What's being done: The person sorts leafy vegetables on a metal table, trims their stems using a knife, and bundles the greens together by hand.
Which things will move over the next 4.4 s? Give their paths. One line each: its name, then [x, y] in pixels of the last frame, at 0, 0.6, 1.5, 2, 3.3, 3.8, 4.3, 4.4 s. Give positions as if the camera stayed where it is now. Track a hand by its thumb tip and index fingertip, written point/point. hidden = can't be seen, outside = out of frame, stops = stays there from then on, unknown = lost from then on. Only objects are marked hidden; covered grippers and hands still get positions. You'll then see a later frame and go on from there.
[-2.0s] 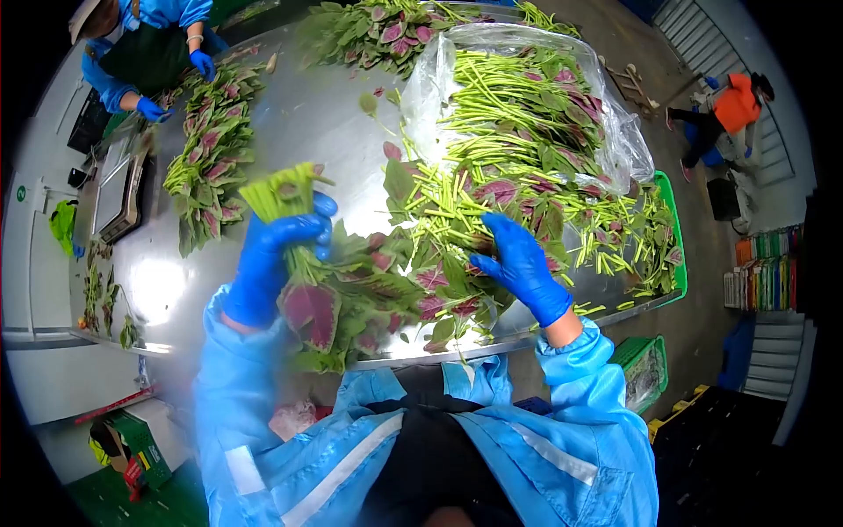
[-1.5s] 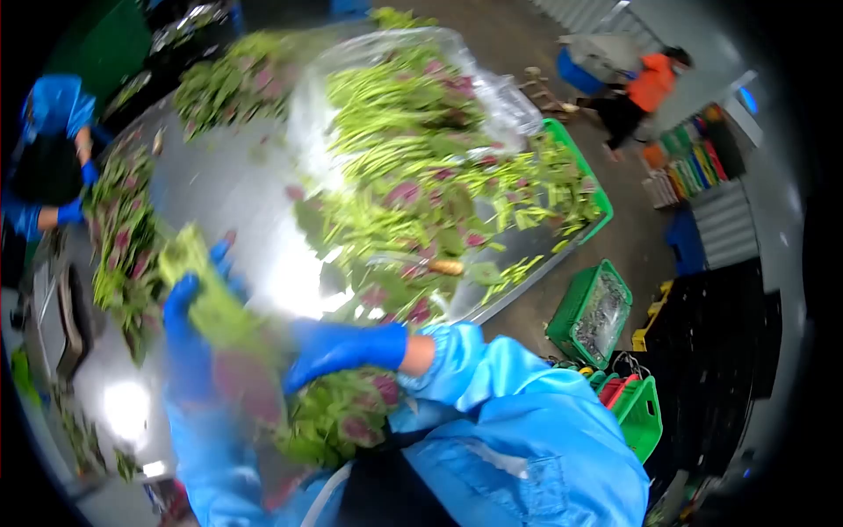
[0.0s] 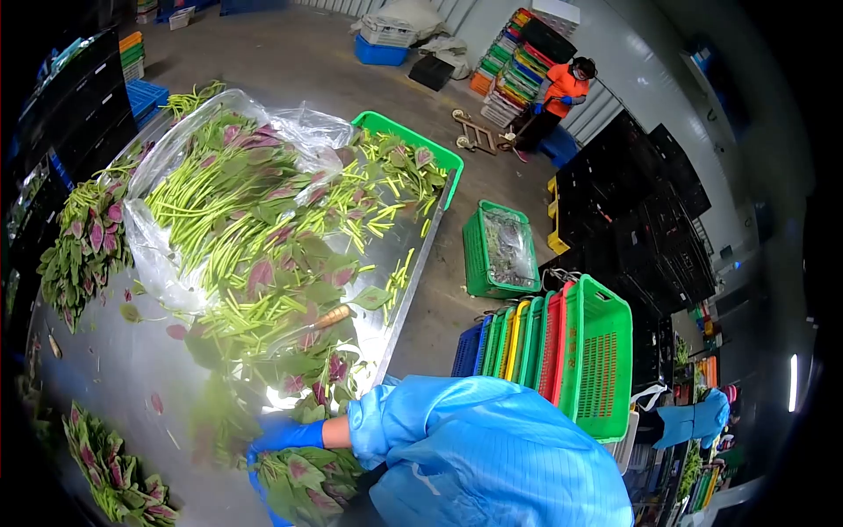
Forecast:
bunch of amaranth greens: [270, 455] [251, 466] [260, 460] [271, 473] [251, 471] [271, 430] [239, 478] [222, 488]
left hand: [251, 453]/[255, 440] [250, 452]/[254, 439] [251, 443]/[256, 430] [247, 475]/[249, 459] [257, 488]/[253, 468] [259, 441]/[256, 428] [247, 485]/[227, 463] [250, 504]/[223, 482]
right hand: [251, 449]/[250, 431] [242, 461]/[228, 414] [242, 458]/[237, 418] [251, 459]/[241, 448] [255, 452]/[249, 448] [251, 432]/[246, 393] [240, 475]/[230, 446] [253, 502]/[233, 470]

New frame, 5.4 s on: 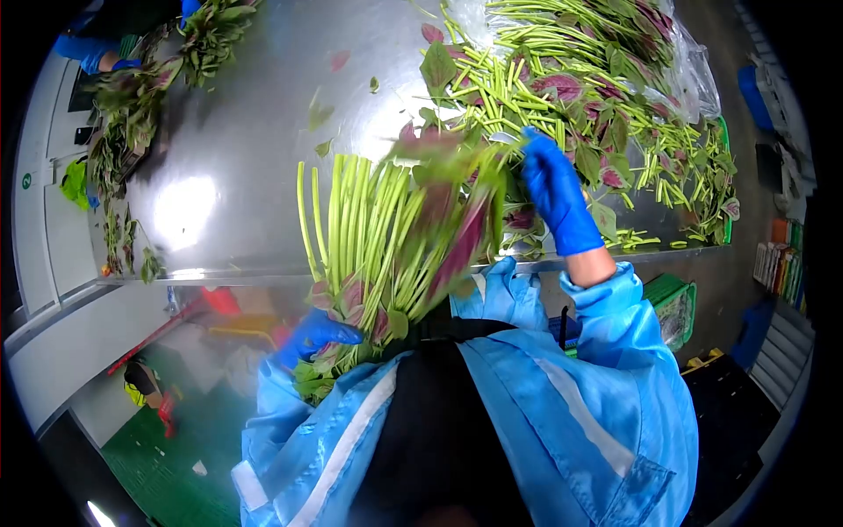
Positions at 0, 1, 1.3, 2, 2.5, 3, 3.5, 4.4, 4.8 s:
bunch of amaranth greens: [375, 277] [370, 273] [366, 277] [362, 283] [373, 285] [352, 292] [376, 284] [374, 295] [382, 300]
left hand: [350, 325]/[346, 274] [372, 328]/[374, 262] [378, 330]/[374, 267] [371, 340]/[366, 275] [376, 339]/[370, 272] [373, 332]/[371, 270] [371, 331]/[371, 277] [383, 341]/[382, 276] [388, 344]/[389, 280]
right hand: [537, 142]/[519, 134] [486, 157]/[475, 155] [428, 248]/[448, 226] [396, 281]/[376, 249] [404, 272]/[381, 229] [382, 256]/[357, 217] [398, 216]/[390, 209] [415, 251]/[407, 225] [397, 298]/[420, 276]

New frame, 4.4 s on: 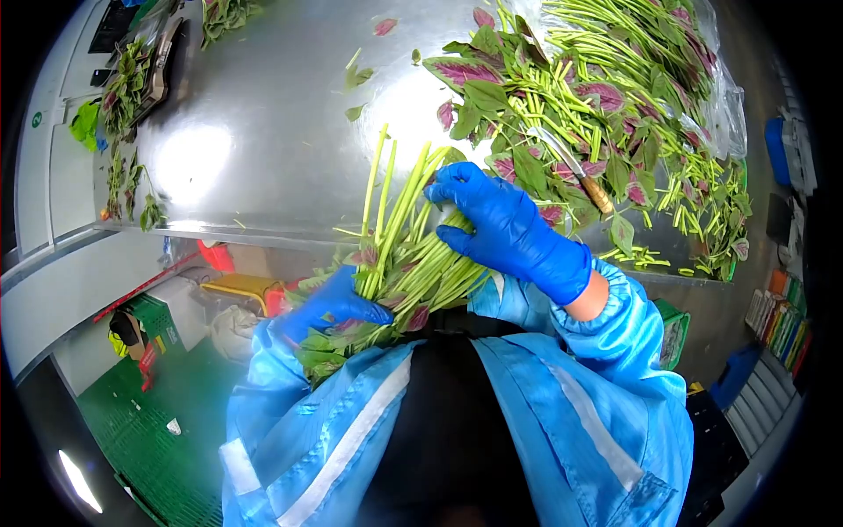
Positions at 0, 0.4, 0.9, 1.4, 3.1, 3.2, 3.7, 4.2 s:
bunch of amaranth greens: [395, 270] [401, 277] [407, 273] [410, 250] [415, 266] [416, 267] [414, 268] [414, 261]
right hand: [446, 231]/[442, 203] [419, 277]/[443, 258] [413, 220]/[423, 205] [448, 174]/[457, 175] [506, 201]/[494, 182] [531, 175]/[537, 153] [514, 261]/[506, 242] [567, 205]/[564, 184]

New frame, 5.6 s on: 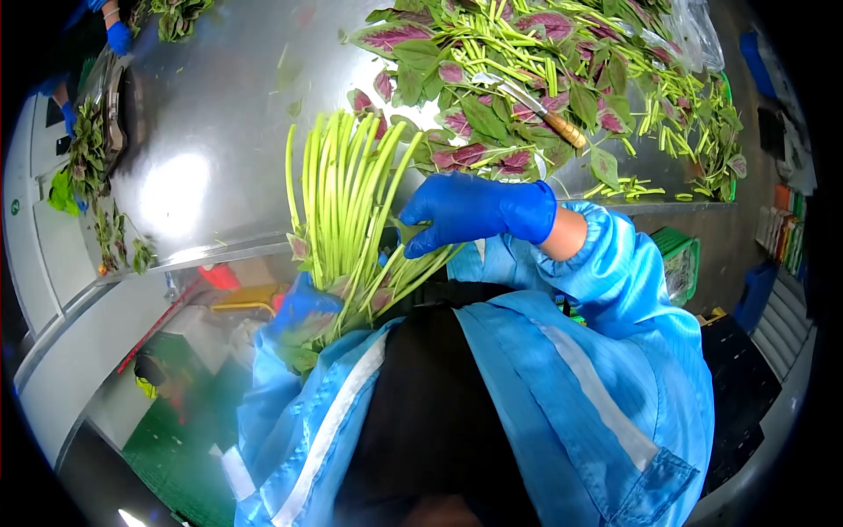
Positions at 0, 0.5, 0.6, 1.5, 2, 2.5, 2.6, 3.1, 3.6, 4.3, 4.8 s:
bunch of amaranth greens: [353, 250] [358, 254] [359, 254] [388, 259] [392, 259] [392, 257] [388, 262] [385, 279] [396, 262] [377, 279] [301, 214]
left hand: [357, 312]/[364, 251] [360, 317]/[368, 255] [360, 318]/[369, 255] [364, 324]/[373, 274] [364, 315]/[373, 263] [370, 316]/[381, 268] [370, 316]/[385, 273] [378, 322]/[399, 271] [377, 323]/[393, 275] [365, 315]/[403, 266] [154, 269]/[155, 200]
right hand: [414, 253]/[411, 235] [432, 229]/[425, 216] [438, 219]/[430, 205] [505, 83]/[490, 66] [509, 91]/[500, 111] [500, 55]/[467, 64] [451, 81]/[418, 53] [398, 248]/[388, 219] [427, 65]/outside [440, 244]/[410, 243] [410, 259]/[379, 226]

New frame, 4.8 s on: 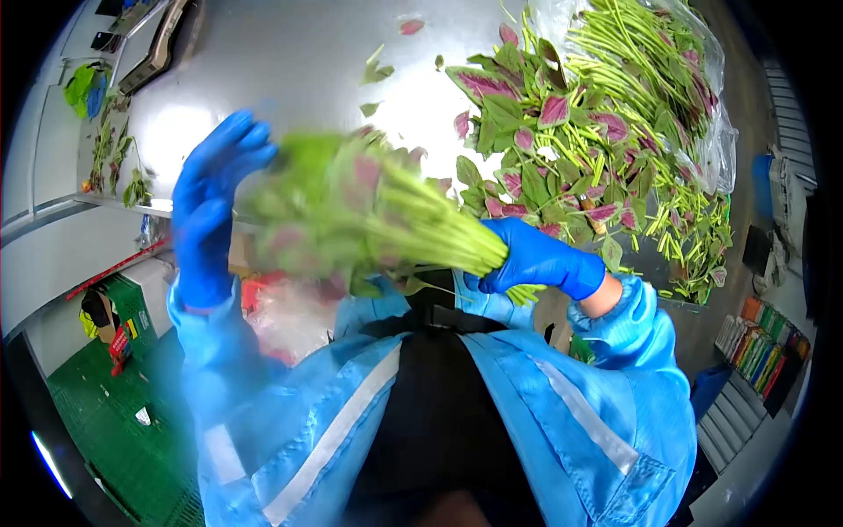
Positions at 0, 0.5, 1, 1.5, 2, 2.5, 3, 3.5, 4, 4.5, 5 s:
bunch of amaranth greens: [382, 217] [404, 151] [376, 151] [371, 141] [312, 121] [216, 111] [221, 73] [334, 141] [340, 142] [343, 140] [306, 121]
smaller bunch of amaranth greens: hidden hidden [443, 161] [431, 129] [489, 101] [513, 54] outside [439, 109] [435, 105] [449, 115] [468, 86]
left hand: [224, 212]/[244, 134] [392, 198]/[422, 196] [383, 219]/[407, 209] [401, 206]/[413, 197] [325, 184]/[336, 187] [231, 149]/[239, 152] [256, 138]/[265, 135] [355, 196]/[361, 187] [365, 205]/[372, 192] [351, 199]/[361, 180] [310, 169]/[319, 144]
right hand: [479, 291]/[453, 254] [401, 223]/[398, 217] [430, 229]/[421, 218] [412, 222]/[417, 199] [498, 176]/[490, 164] [547, 104]/[541, 107] [460, 113]/[459, 112] [409, 173]/[399, 166] [387, 175]/[393, 167] [390, 179]/[397, 172] [432, 188]/[441, 176]

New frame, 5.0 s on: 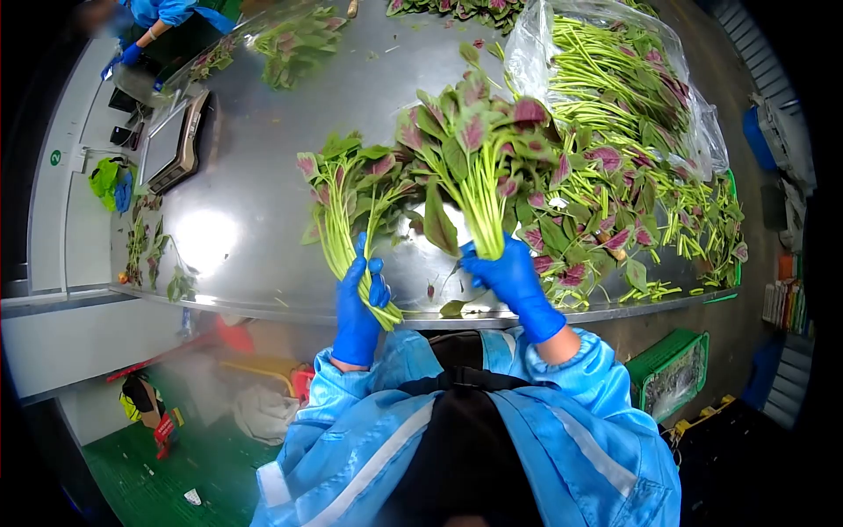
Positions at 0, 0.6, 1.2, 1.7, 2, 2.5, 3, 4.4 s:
bunch of amaranth greens: [349, 217] [392, 206] [381, 224] [381, 236] [347, 219] [391, 232] [301, 222] [412, 200]
smaller bunch of amaranth greens: [477, 165] [464, 176] [473, 191] [496, 199] [510, 147] [478, 187] [512, 121] hidden
left hand: [361, 259]/[363, 236] [418, 283]/[420, 270] [388, 263]/[408, 266] [399, 255]/[403, 236] [360, 255]/[369, 236] [418, 270]/[429, 261] [331, 254]/[339, 243] [435, 265]/[449, 249]
right hand: [467, 258]/[472, 246] [433, 226]/[430, 228] [442, 263]/[439, 256] [473, 287]/[473, 276] [512, 240]/[516, 232] [446, 262]/[442, 263] [537, 211]/[538, 195] [452, 229]/[444, 230]

